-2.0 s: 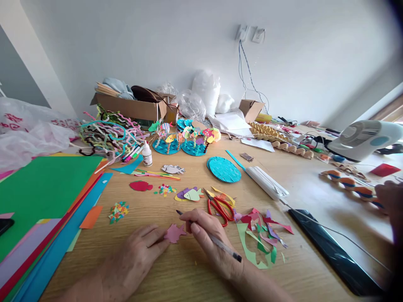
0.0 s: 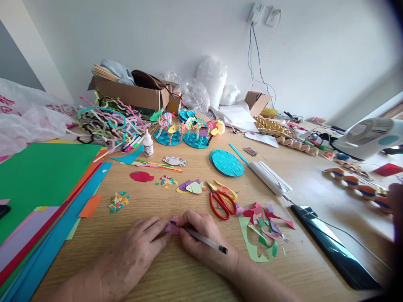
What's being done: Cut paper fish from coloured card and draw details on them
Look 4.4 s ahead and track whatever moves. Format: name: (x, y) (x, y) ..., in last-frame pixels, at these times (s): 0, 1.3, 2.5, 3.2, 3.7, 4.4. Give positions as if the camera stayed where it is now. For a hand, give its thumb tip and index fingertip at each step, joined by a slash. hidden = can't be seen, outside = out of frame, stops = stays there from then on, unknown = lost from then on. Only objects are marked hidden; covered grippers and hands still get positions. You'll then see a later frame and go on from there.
right hand: (182, 231)/(177, 232) (189, 232)/(186, 236) (190, 237)/(186, 240) (185, 231)/(181, 234) (187, 234)/(183, 236) (190, 237)/(186, 240)

